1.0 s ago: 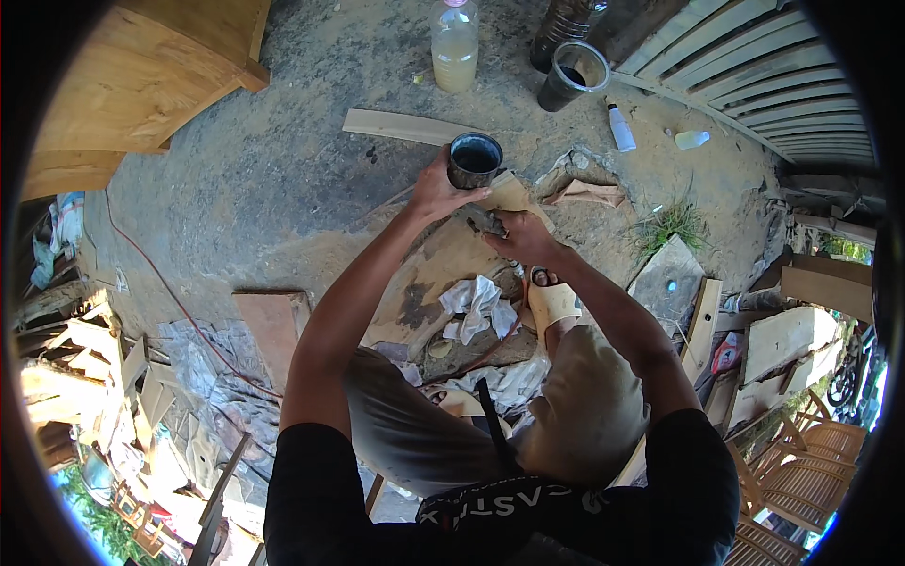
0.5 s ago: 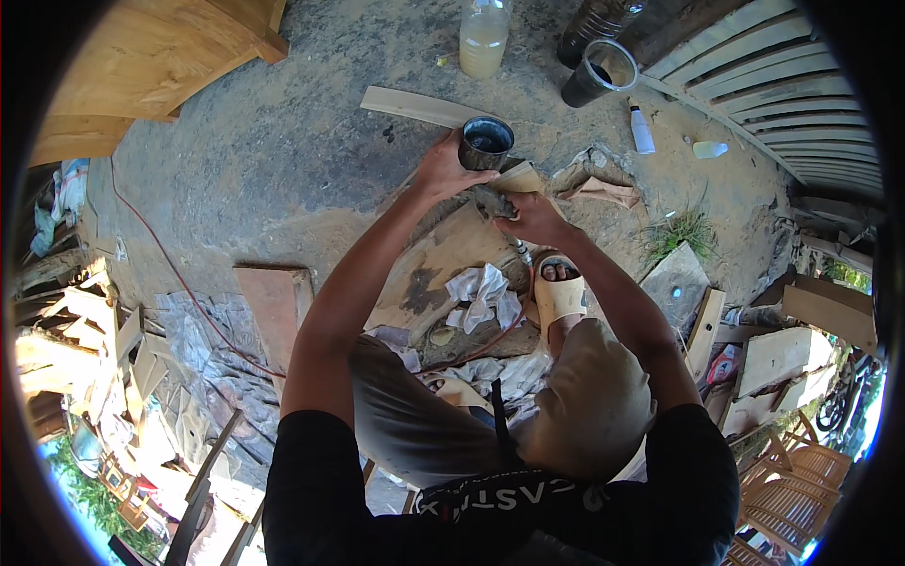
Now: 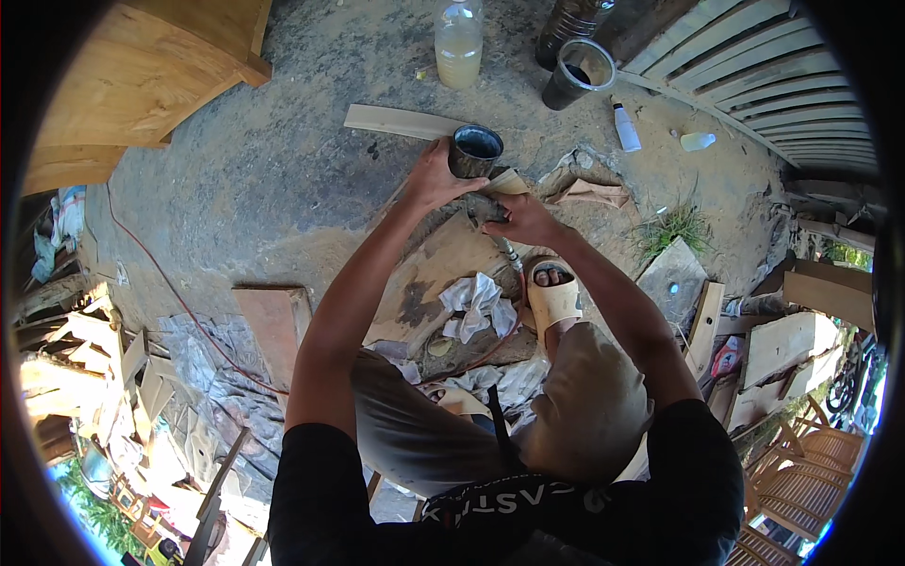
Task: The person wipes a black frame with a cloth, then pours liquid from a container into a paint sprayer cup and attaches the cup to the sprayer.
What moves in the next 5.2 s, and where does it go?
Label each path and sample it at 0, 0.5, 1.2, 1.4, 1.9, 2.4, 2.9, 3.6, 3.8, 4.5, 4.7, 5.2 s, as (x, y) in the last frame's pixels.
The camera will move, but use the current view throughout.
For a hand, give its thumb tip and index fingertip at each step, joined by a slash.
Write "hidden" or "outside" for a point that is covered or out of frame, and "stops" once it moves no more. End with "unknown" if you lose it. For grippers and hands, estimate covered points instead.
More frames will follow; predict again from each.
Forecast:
paint spray gun with black cup and hose: (477, 174) (565, 191) (695, 245) (660, 213) (577, 229) (537, 216) (411, 151) (383, 135) (387, 132) (381, 140) (390, 140) (406, 137)
wide light wooden plank with dark stain: (440, 263) (440, 263) (440, 263) (460, 246) (456, 282) (300, 230) (312, 184) (298, 188) (298, 188) (313, 180) (326, 156) (345, 137)
left hand: (485, 181)/(459, 138) (477, 154)/(474, 114) (492, 190)/(483, 161) (449, 228)/(428, 204) (456, 274)/(432, 257) (312, 241)/(294, 202) (347, 188)/(333, 150) (381, 188)/(357, 163) (378, 195)/(352, 169) (306, 267)/(297, 286) (334, 223)/(337, 238) (375, 200)/(380, 212)
right hand: (488, 228)/(489, 201) (551, 251)/(560, 240) (666, 270)/(670, 268) (643, 256)/(645, 250) (590, 272)/(584, 256) (565, 273)/(558, 250) (439, 189)/(434, 177) (407, 171)/(410, 153) (406, 168)/(412, 150) (415, 170)/(417, 159) (424, 169)/(424, 158) (438, 166)/(438, 152)

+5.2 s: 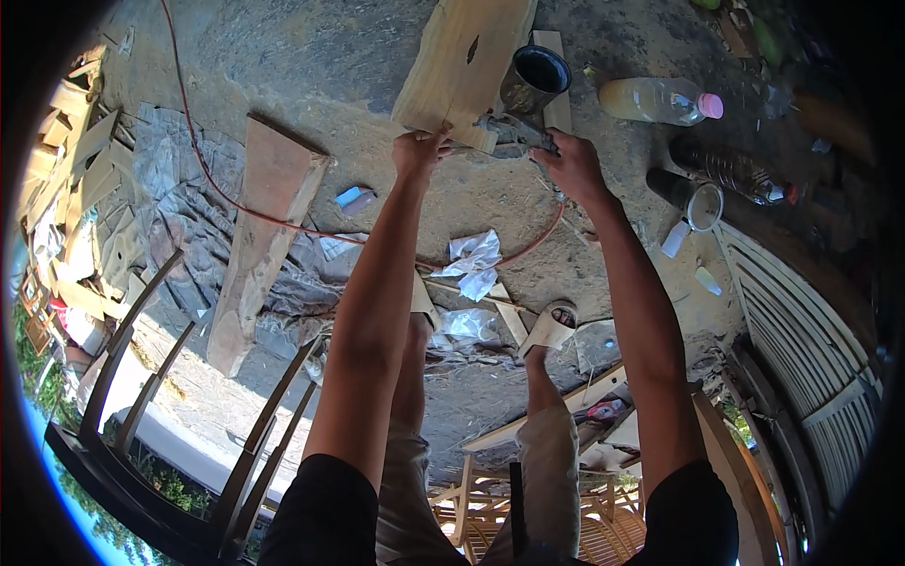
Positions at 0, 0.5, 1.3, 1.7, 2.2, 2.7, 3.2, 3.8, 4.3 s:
paint spray gun with black cup and hose: (525, 103) (464, 92) (463, 81) (496, 182) (491, 310) (601, 357) (666, 312) (682, 261) (670, 237)
wide light wooden plank with dark stain: (471, 57) (497, 43) stops
small white bottle with dark tip: (676, 238) (676, 238) (676, 238) (676, 238) (676, 238) (676, 238) (676, 238) (663, 217) (625, 218)
left hand: (449, 126)/(443, 136) (418, 132)/(396, 107) (436, 124)/(416, 84) (398, 308)/(377, 285) (404, 398)/(392, 383) (483, 384)/(479, 364) (600, 311)/(612, 291) (654, 236)/(650, 202) (613, 231)/(609, 209)
right hand: (533, 152)/(539, 138) (480, 139)/(487, 126) (473, 124)/(481, 110) (513, 232)/(516, 212) (508, 356)/(508, 333) (557, 393)/(570, 382) (639, 330)/(649, 324) (661, 288)/(668, 279) (654, 266)/(662, 255)

